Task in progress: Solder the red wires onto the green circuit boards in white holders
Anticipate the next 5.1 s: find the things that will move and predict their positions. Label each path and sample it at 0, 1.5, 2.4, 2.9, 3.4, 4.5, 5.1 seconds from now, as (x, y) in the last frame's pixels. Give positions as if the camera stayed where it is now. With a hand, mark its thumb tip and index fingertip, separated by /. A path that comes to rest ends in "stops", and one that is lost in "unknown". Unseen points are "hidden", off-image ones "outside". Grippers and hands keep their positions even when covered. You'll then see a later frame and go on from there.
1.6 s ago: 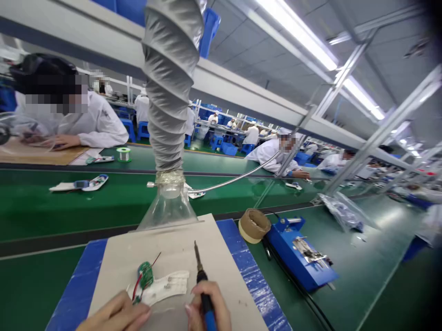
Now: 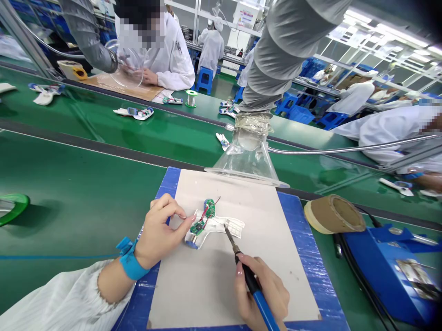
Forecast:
blue soldering iron: (247, 272) (250, 266) (257, 265) (250, 250) (242, 249) (244, 251) (250, 254)
left hand: (191, 213)/(185, 221) (195, 213)/(188, 220) (196, 213)/(186, 222) (209, 197)/(212, 199) (209, 216)/(206, 219) (229, 217)/(227, 221) (219, 220)/(219, 224)
right hand: (244, 266)/(242, 260) (244, 256)/(244, 251) (249, 253)/(250, 246) (244, 240)/(237, 229) (239, 246)/(232, 228) (228, 249)/(236, 225) (236, 247)/(238, 228)

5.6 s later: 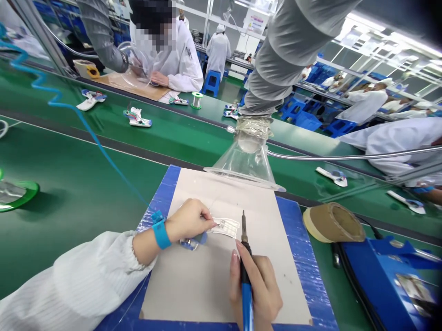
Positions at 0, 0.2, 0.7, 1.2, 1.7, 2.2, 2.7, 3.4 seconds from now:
blue soldering iron: (246, 267) (241, 272) (239, 277) (238, 277) (243, 277) (243, 270) stops
right hand: (236, 256)/(238, 244) (236, 265)/(235, 254) (233, 264)/(230, 254) (233, 265)/(229, 254) (237, 261)/(234, 253) (236, 258)/(236, 248) stops

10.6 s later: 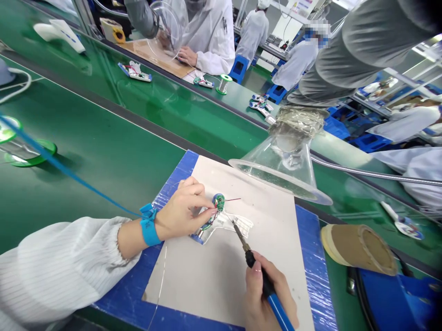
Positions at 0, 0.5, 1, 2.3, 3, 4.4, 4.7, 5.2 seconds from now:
blue soldering iron: (261, 276) (260, 274) (262, 275) (259, 267) (243, 259) (259, 276) (259, 276) (265, 280)
thin solder wire: (164, 271) (164, 273) (164, 271) (165, 260) (166, 266) (171, 271) stops
left hand: (215, 207)/(214, 214) (216, 207)/(214, 214) (217, 204)/(215, 211) (211, 180)/(223, 175) (218, 216)/(216, 223) (226, 217)/(226, 223) stops
right hand: (257, 265)/(254, 260) (256, 264)/(253, 259) (256, 266)/(254, 260) (251, 248)/(253, 233) (244, 249)/(238, 227) (249, 266)/(253, 255) (249, 267)/(253, 254) (258, 266)/(258, 255)

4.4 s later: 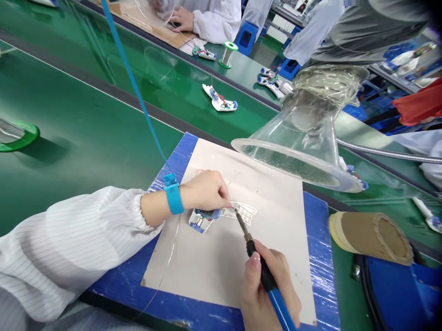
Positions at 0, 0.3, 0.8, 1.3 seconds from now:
right hand: (251, 255)/(256, 245) (251, 256)/(256, 244) (261, 256)/(262, 245) (252, 251)/(256, 241)

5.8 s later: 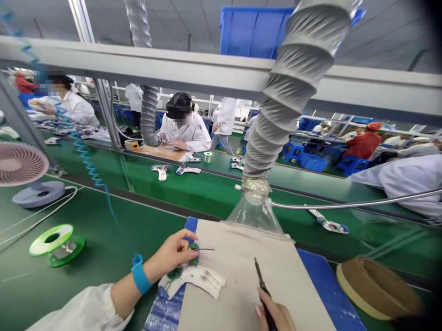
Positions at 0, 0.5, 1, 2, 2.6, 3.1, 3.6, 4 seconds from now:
blue soldering iron: hidden (251, 302) (274, 307) outside outside outside outside outside
white holder with green circuit boards: (191, 276) (208, 285) (219, 282) stops
thin solder wire: hidden (158, 253) (165, 260) (164, 260) (165, 261) stops
left hand: (199, 250)/(196, 240) (201, 252)/(201, 251) (204, 275)/(204, 283) (205, 269)/(203, 279) (206, 270)/(203, 282) (208, 266)/(205, 276) stops

